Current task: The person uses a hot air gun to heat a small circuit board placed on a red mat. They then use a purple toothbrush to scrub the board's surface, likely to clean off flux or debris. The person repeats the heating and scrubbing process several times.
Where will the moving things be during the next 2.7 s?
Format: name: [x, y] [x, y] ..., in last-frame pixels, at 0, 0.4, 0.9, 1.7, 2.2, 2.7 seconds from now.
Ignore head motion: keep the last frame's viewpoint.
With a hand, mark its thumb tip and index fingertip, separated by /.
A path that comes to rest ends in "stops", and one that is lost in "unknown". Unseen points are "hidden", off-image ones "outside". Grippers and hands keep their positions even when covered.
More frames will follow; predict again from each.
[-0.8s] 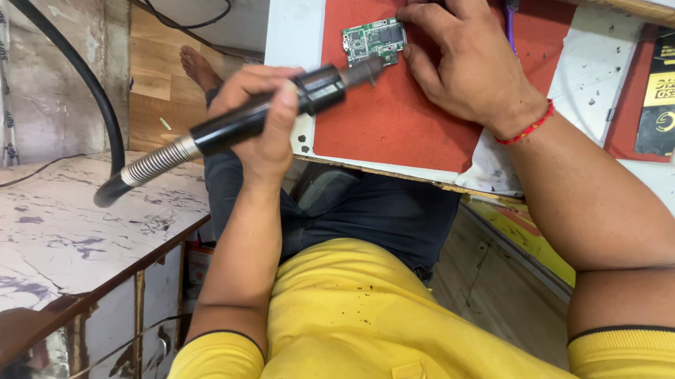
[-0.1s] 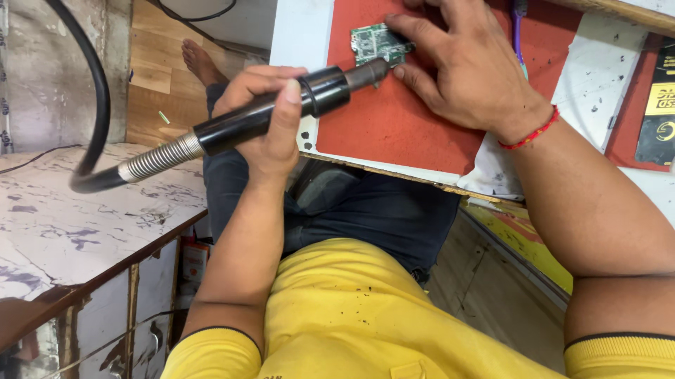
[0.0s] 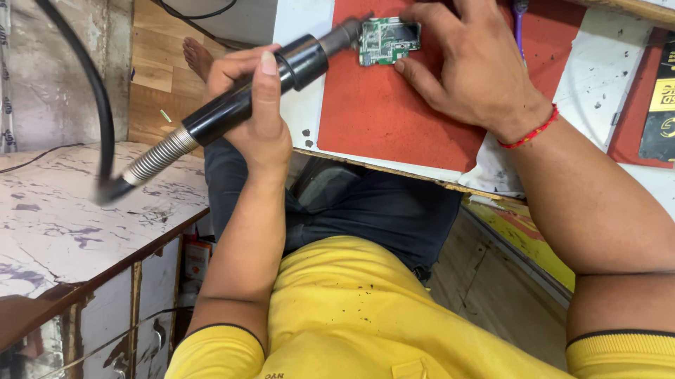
black hot air gun: [251, 97] [250, 100] [247, 95] [348, 97] outside outside
small green circuit board: [389, 40] [393, 37] [393, 36] [388, 23] stops
left hand: [276, 72]/[270, 75] [271, 71]/[265, 71] [275, 71]/[267, 73] [301, 122]/[312, 89] unknown
right hand: [407, 63]/[415, 20] [411, 62]/[423, 21] [412, 62]/[422, 19] [420, 56]/[402, 28] [406, 50]/outside [405, 50]/outside

